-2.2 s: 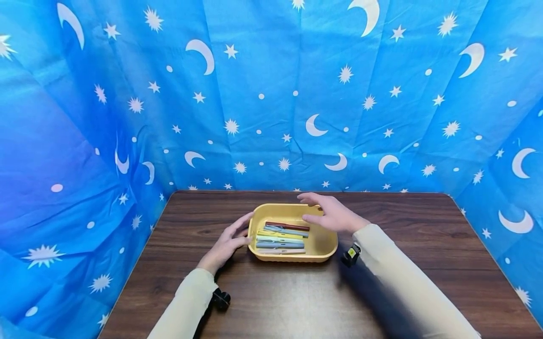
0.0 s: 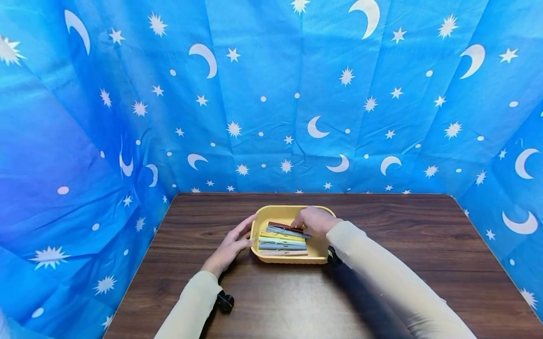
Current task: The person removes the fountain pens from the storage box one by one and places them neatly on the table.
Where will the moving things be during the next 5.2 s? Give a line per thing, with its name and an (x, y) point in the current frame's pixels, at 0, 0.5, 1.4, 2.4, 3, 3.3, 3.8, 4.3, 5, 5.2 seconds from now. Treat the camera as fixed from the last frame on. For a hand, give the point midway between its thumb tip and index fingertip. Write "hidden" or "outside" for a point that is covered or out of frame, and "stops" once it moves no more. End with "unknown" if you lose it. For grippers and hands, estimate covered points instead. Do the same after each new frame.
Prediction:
red fountain pen: (288, 227) (289, 227) (288, 227) (289, 227) (290, 221) (294, 218) (304, 212) (327, 205) (358, 205) (363, 206)
right hand: (285, 228) (282, 223) (284, 224) (285, 224) (285, 219) (289, 216) (302, 212) (325, 205) (355, 205) (359, 206)

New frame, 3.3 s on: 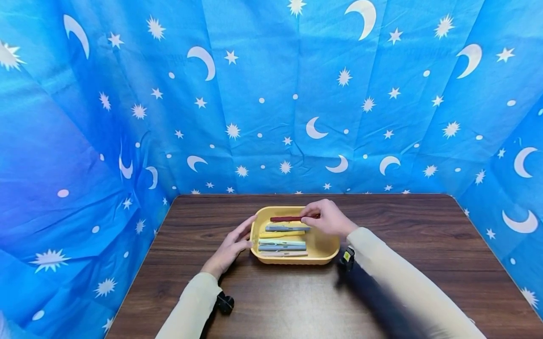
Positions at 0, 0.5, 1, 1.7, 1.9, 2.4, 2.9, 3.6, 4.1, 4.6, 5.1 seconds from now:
red fountain pen: (294, 218) (303, 213) (326, 205) (357, 205) (362, 207) (365, 213) (364, 217) (362, 221) stops
right hand: (289, 217) (301, 213) (324, 205) (354, 205) (358, 206) (360, 212) (358, 215) (356, 219) stops

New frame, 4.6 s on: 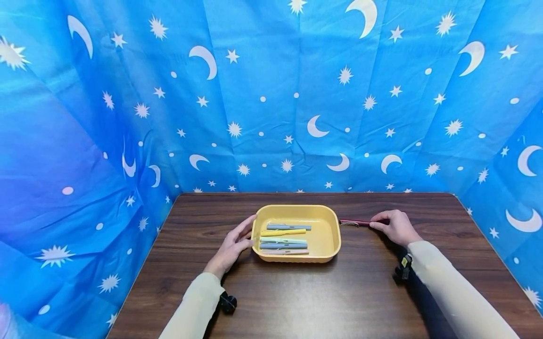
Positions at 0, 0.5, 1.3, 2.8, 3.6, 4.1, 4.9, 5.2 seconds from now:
right hand: (357, 222) (356, 221) (357, 217) (334, 206) (325, 204) (302, 199) (289, 204) (286, 207)

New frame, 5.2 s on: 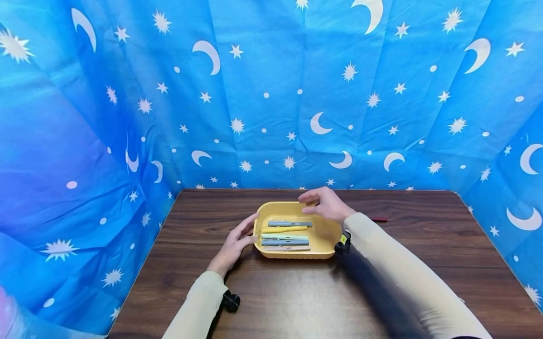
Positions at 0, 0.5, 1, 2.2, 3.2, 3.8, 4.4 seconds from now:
right hand: (288, 204) (284, 214) (285, 216) (287, 222) stops

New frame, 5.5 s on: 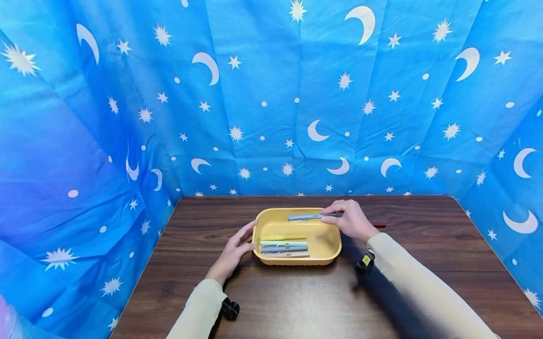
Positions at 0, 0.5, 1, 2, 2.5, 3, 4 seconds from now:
gray-blue fountain pen: (311, 217) (330, 208) (351, 207) (366, 227) (366, 237) stops
right hand: (307, 216) (326, 208) (347, 208) (360, 226) (359, 233) stops

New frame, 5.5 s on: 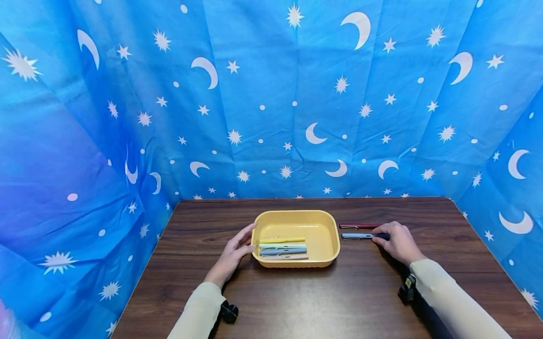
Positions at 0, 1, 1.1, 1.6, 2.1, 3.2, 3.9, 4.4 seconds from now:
right hand: (359, 234) (361, 209) (360, 207) (339, 206) (313, 206) (282, 216) (278, 227) (282, 234)

